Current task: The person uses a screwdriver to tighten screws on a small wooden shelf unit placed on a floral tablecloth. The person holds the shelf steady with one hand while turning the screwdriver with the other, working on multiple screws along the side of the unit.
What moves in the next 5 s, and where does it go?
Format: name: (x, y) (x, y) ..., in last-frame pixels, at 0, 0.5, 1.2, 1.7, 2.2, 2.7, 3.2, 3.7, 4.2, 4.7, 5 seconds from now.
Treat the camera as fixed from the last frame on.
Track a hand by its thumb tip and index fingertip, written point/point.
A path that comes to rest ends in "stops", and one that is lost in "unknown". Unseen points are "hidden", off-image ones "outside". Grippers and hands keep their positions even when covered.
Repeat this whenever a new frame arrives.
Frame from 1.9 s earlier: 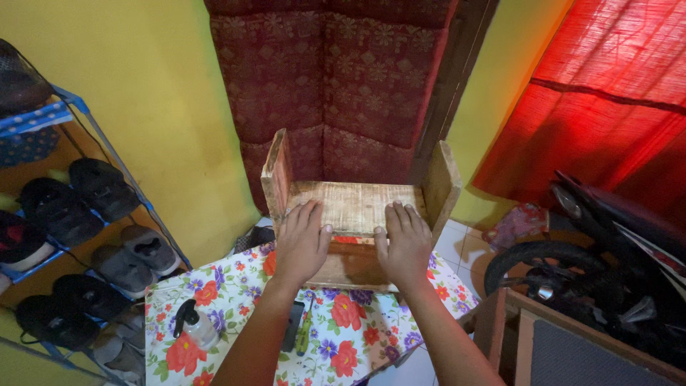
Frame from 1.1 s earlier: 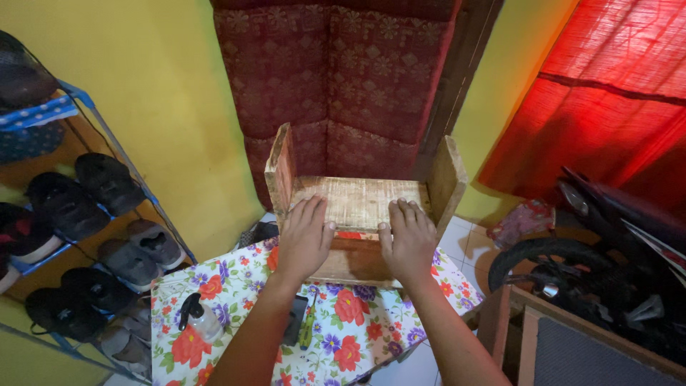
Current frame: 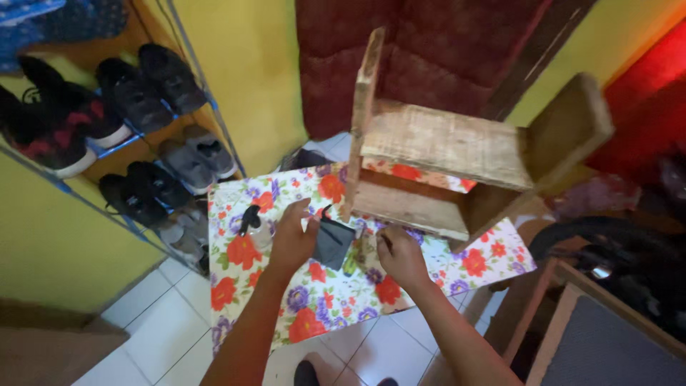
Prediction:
small wooden shelf unit: (442, 159) (442, 159) (442, 159) (442, 159) (446, 154) (432, 153) (425, 149) (445, 150) (446, 153) (424, 161) (404, 169)
green-handled screwdriver: (354, 255) (353, 252) (432, 237) (534, 206) (524, 196) (516, 208) (503, 204) (511, 211) (486, 224) (483, 264) (463, 275)
left hand: (316, 218)/(308, 198) (299, 243)/(292, 227) (387, 213)/(385, 193) (434, 169)/(427, 178) (449, 158)/(437, 152) (416, 145)/(413, 138) (401, 158)/(378, 151) (493, 202)/(481, 180) (447, 190)/(441, 175) (434, 212)/(428, 191) (425, 233)/(384, 179)
right hand: (380, 241)/(381, 239) (342, 263)/(365, 254) (424, 235)/(432, 234) (576, 200)/(564, 204) (571, 201)/(559, 202) (561, 205)/(543, 207) (546, 202)/(532, 201) (550, 220)/(534, 216) (515, 237)/(510, 234) (480, 274)/(480, 277) (457, 285)/(460, 286)

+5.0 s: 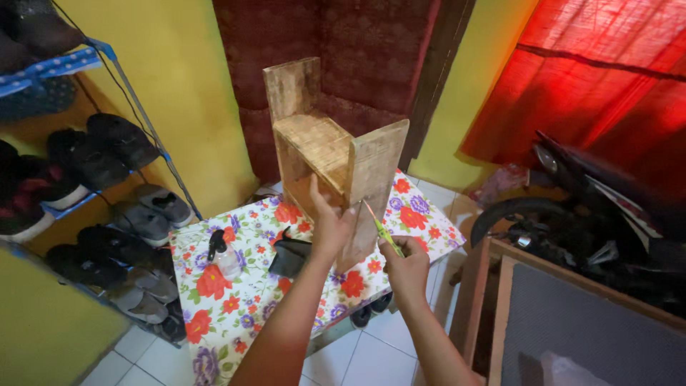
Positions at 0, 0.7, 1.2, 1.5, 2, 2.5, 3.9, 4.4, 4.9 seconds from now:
left hand: (353, 209)/(316, 176) (356, 202)/(337, 174) (355, 205)/(337, 177) (355, 205)/(338, 176) (355, 205)/(338, 174) (354, 207)/(338, 174) (353, 206)/(337, 173) (353, 207)/(337, 175) (354, 206)/(329, 186)
right hand: (382, 241)/(385, 243) (377, 240)/(377, 248) (393, 233)/(386, 242) (392, 234)/(386, 243) (392, 235)/(387, 244) (396, 228)/(385, 239) (391, 224)/(381, 236) (390, 229)/(393, 238) (387, 231)/(386, 244)

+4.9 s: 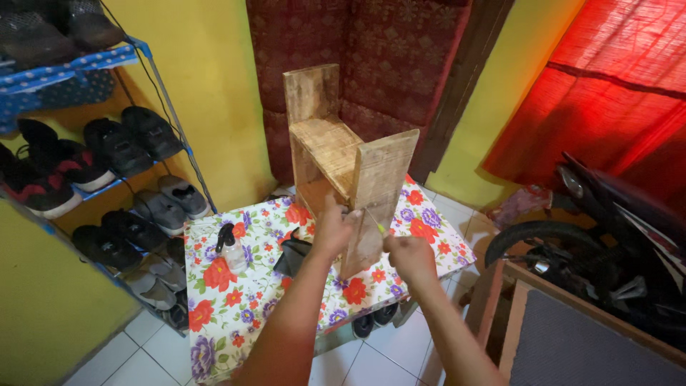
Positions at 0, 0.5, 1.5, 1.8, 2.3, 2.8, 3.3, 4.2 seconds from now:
left hand: (357, 212)/(334, 190) (358, 214)/(353, 203) (356, 216)/(352, 209) stops
right hand: (389, 241)/(387, 254) (396, 235)/(386, 247) (393, 234)/(386, 245) (391, 242)/(396, 251) (396, 238)/(395, 255) (397, 233)/(388, 247) (395, 237)/(385, 247) (386, 247)/(399, 246)

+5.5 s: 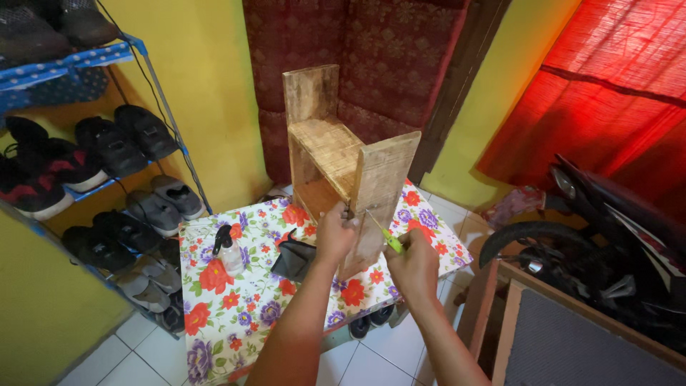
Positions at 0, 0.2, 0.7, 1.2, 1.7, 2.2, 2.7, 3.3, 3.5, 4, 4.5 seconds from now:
right hand: (386, 242)/(401, 244) (388, 237)/(386, 260) (389, 236)/(387, 257) (390, 234)/(389, 261) (377, 248)/(396, 243) (393, 235)/(380, 247) (400, 239)/(388, 253) (386, 241)/(387, 252) (388, 244)/(384, 255) (389, 238)/(385, 257) (392, 234)/(375, 254)

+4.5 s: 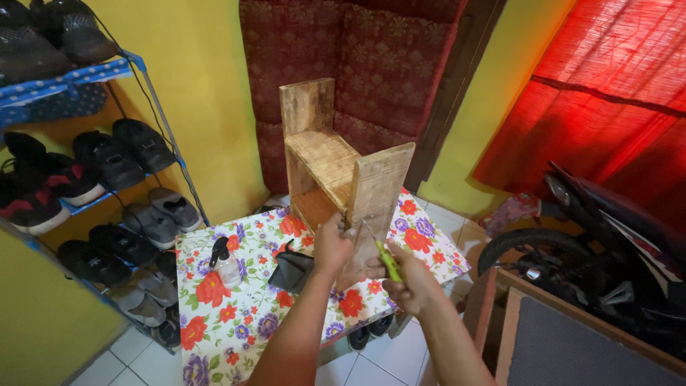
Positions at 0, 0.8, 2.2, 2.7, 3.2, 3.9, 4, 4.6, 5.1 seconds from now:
right hand: (390, 244)/(374, 264) (392, 249)/(387, 267) (386, 260)/(399, 261) (385, 260)/(398, 259) (383, 260)/(396, 262) (384, 266)/(397, 253) (382, 262)/(400, 248) (394, 257)/(390, 273) (399, 254)/(391, 272)

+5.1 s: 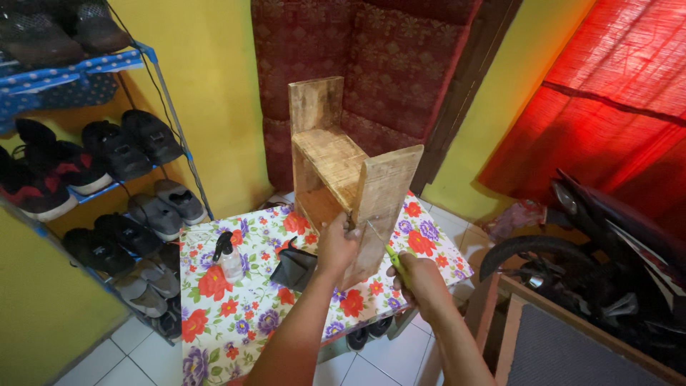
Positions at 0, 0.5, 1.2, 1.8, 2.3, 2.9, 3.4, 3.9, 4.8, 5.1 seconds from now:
left hand: (355, 232)/(352, 219) (356, 232)/(353, 220) (353, 227)/(344, 222) (368, 224)/(373, 228) stops
right hand: (403, 257)/(394, 275) (404, 249)/(390, 273) (396, 260)/(393, 273) (398, 257)/(390, 274) (405, 248)/(388, 276) (402, 255)/(380, 276) (396, 255)/(398, 273) (390, 260)/(404, 267) (391, 260)/(401, 265) (405, 257)/(389, 277)

